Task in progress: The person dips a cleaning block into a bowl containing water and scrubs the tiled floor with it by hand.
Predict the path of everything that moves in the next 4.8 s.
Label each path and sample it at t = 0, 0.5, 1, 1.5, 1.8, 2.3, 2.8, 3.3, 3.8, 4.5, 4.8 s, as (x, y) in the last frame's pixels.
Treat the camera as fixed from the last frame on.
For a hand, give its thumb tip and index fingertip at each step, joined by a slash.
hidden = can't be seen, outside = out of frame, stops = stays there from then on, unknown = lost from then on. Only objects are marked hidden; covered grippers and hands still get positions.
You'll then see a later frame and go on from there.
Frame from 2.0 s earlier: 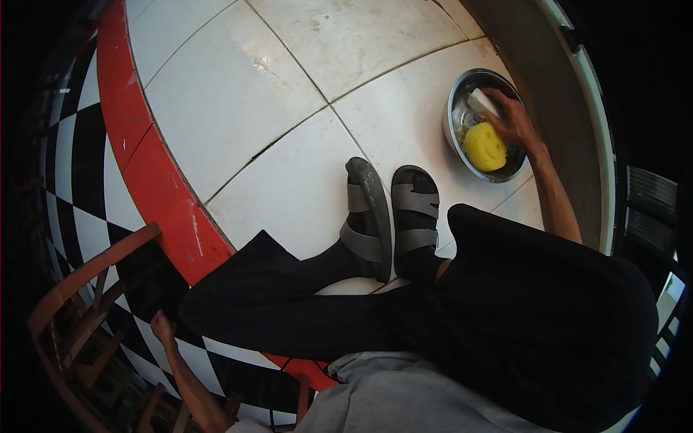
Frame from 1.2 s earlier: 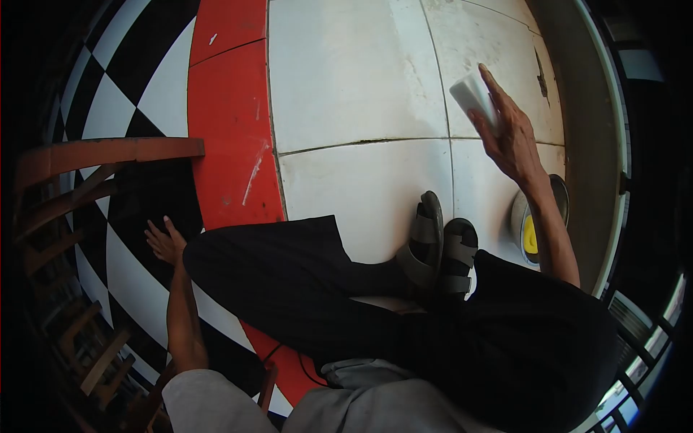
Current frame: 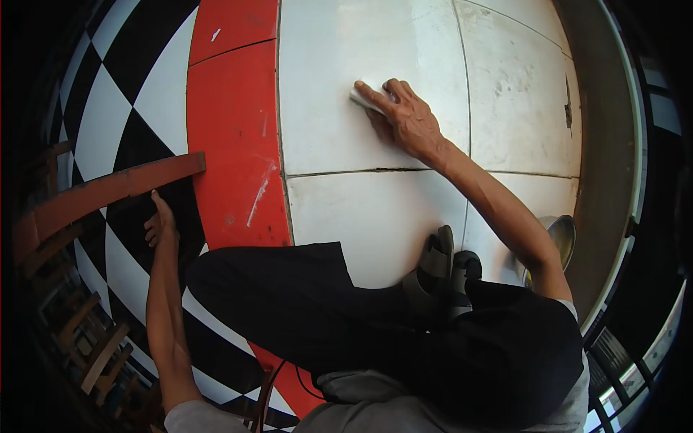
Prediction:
white cleaning block: (369, 101) (388, 41) (397, 21) (355, 21) (354, 3) outside (316, 20) (310, 41) (310, 29) outside outside
right hand: (379, 108)/(358, 82) (391, 50)/(383, 24) (399, 31)/(394, 3) (361, 28)/(345, 7) (362, 10)/outside (351, 4)/outside (324, 24)/(300, 10) (322, 46)/(294, 34) (325, 32)/(299, 18) outside outside

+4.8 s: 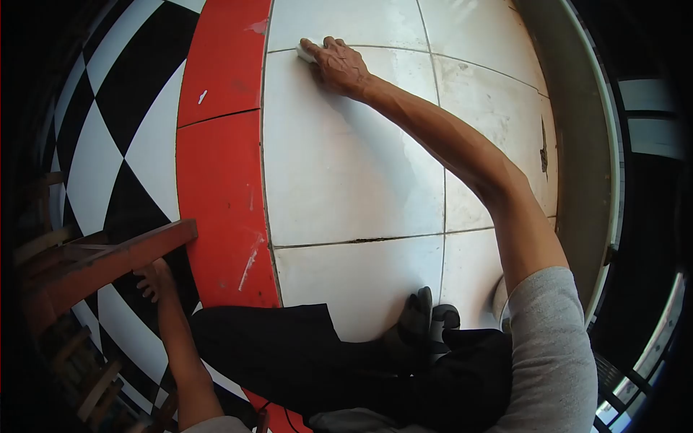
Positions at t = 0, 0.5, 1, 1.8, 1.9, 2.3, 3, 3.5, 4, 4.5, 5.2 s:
white cleaning block: (309, 53) (358, 166) (345, 208) (419, 81) (382, 161) (423, 95) (371, 201) (354, 208) (324, 214) (334, 206) (297, 189)
right hand: (321, 61)/(305, 38) (369, 166)/(341, 151) (356, 208)/(326, 199) (418, 89)/(411, 63) (392, 162)/(376, 137) (421, 101)/(420, 75) (378, 206)/(366, 185) (361, 220)/(345, 203) (335, 224)/(312, 210) (338, 212)/(324, 194) (307, 195)/(288, 183)

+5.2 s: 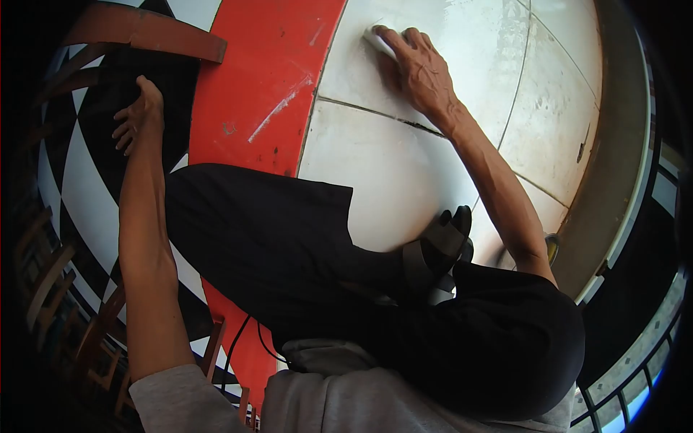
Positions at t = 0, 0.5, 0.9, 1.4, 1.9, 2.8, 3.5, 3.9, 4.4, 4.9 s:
white cleaning block: (381, 42) (362, 43) (336, 95) (369, 37) (446, 49) (499, 90) (514, 48) (493, 117) (524, 40) (514, 72)
right hand: (387, 54)/(376, 30) (372, 54)/(353, 32) (355, 97)/(328, 79) (379, 44)/(359, 25) (452, 60)/(449, 38) (492, 96)/(504, 75) (510, 52)/(523, 40) (490, 117)/(505, 95) (517, 45)/(530, 36) (524, 6)/(535, 2)

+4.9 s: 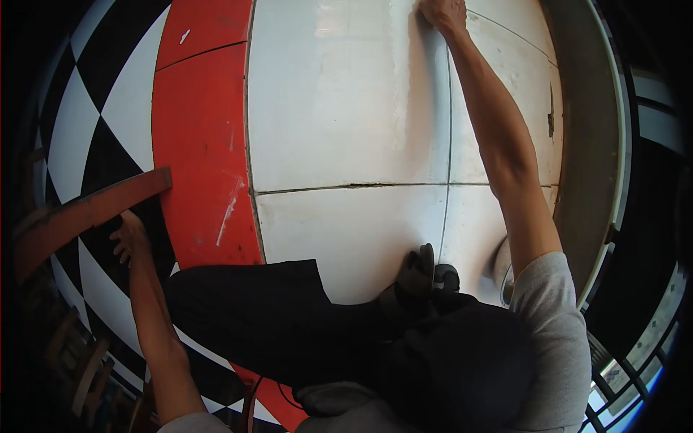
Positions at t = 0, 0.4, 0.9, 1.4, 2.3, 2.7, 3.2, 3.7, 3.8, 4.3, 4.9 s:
white cleaning block: (437, 82) (435, 120) (430, 53) (323, 151) (332, 118) (385, 13) (420, 14) (426, 1) outside outside outside
right hand: outside (430, 119)/(442, 96) (425, 62)/(433, 40) (342, 158)/(322, 139) (345, 134)/(331, 113) (376, 29)/(376, 8) (413, 25)/(418, 5) (413, 14)/outside (399, 8)/outside (381, 6)/outside outside

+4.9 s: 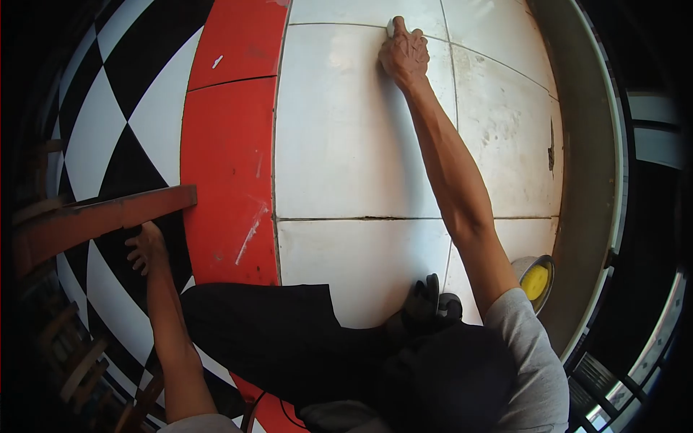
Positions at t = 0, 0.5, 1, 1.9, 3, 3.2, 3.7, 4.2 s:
white cleaning block: (392, 29) (310, 20) (366, 26) (448, 70) (325, 145) (337, 202) (312, 214) (333, 211)
right hand: (393, 40)/(396, 27) (321, 33)/(316, 17) (364, 35)/(371, 20) (438, 77)/(440, 56) (336, 154)/(317, 138) (351, 214)/(325, 204) (330, 220)/(304, 216) (348, 220)/(320, 218)

